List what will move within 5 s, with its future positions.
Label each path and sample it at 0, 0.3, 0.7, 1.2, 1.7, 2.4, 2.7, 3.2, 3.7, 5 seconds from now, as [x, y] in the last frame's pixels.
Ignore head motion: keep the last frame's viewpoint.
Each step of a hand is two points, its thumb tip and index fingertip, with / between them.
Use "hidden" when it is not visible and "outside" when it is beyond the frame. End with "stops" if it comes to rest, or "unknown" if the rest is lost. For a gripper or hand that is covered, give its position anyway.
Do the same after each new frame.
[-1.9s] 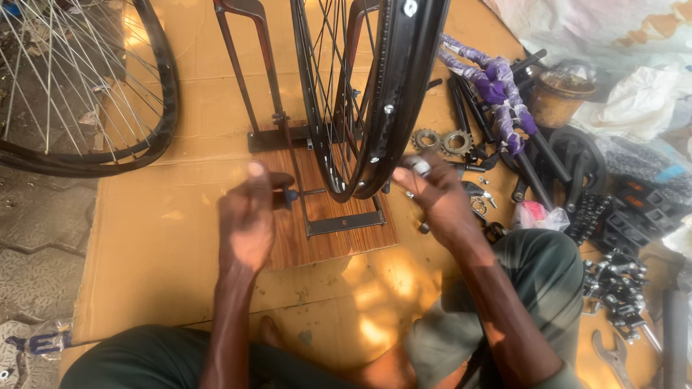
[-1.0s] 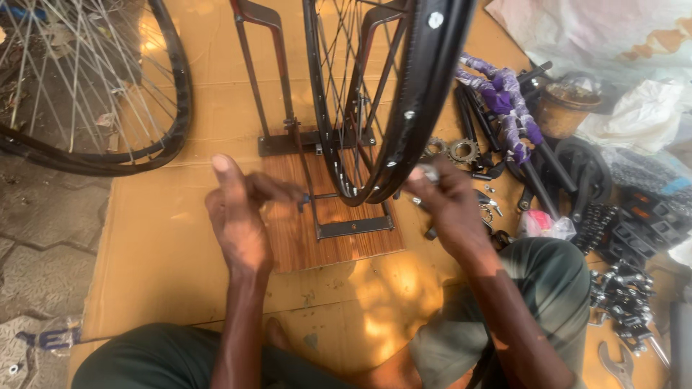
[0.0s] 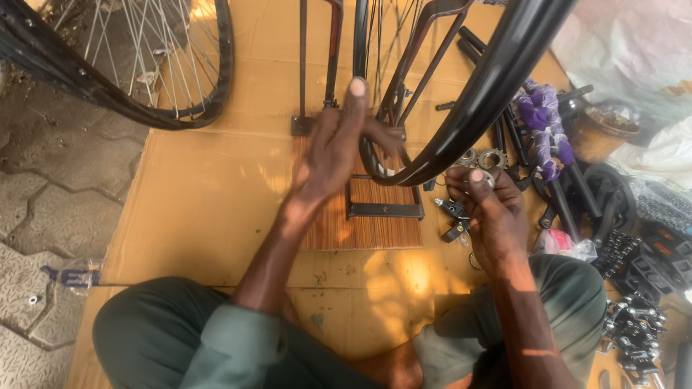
black spoked bicycle wheel: [438, 81] [447, 96] [440, 72] [467, 70] [442, 80] [446, 66] [469, 78] [447, 34] [425, 78] [438, 36]
round silver spoke wrench: [484, 179] [467, 181] [446, 183] [467, 185] [448, 203] [446, 205] [446, 203] [446, 200] [466, 154] hidden
left hand: [355, 92]/[395, 135] [345, 70]/[369, 85] [553, 23]/outside [515, 76]/[507, 20] [371, 138]/[387, 147] [492, 137]/[434, 167] outside/[459, 25] [495, 93]/[457, 115] [408, 188]/[390, 159] [427, 161]/[416, 134]
right hand: [477, 174]/[467, 175] [450, 178]/[443, 176] [428, 185]/[430, 191] [441, 194]/[457, 194] [425, 208]/[440, 210] [424, 208]/[439, 209] [424, 209]/[440, 210] [425, 205]/[436, 205] [456, 174]/[475, 153] [441, 95]/[454, 51]

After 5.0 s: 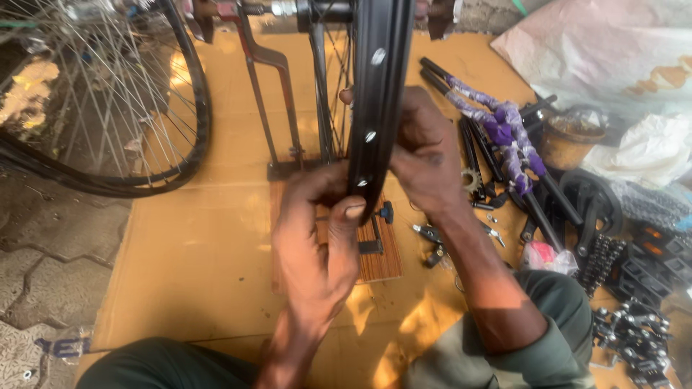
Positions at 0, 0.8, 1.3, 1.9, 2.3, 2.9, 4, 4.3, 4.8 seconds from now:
black spoked bicycle wheel: [362, 86] [340, 25] [334, 23] [334, 26] [356, 61] [335, 25] [335, 55] [331, 50] [349, 66]
round silver spoke wrench: hidden hidden outside [398, 29] [424, 45] [354, 1] hidden hidden hidden
left hand: [353, 206]/[341, 182] [365, 107]/[341, 40] [363, 120]/[331, 44] [360, 112]/[330, 41] [351, 205]/[330, 160] [356, 118]/[343, 62] [360, 119]/[331, 54] [359, 120]/[336, 57] [363, 189]/[330, 146]
right hand: [366, 141]/[368, 103] [348, 5]/outside [357, 37]/[396, 12] [350, 43]/outside [393, 82]/[414, 14] outside [382, 6]/outside [366, 36]/[343, 14] outside

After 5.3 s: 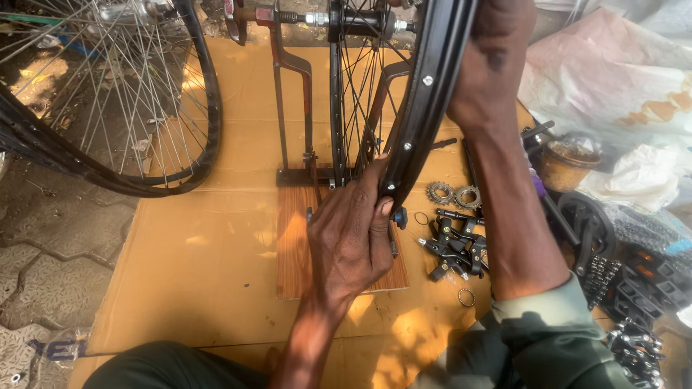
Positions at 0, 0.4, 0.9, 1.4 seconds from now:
left hand: [381, 196]/[377, 159] [380, 202]/[381, 165] [380, 203]/[379, 167] [407, 129]/[393, 73]
right hand: [426, 18]/[427, 9] [422, 21]/outside [430, 55]/[447, 33] [414, 41]/[424, 30]

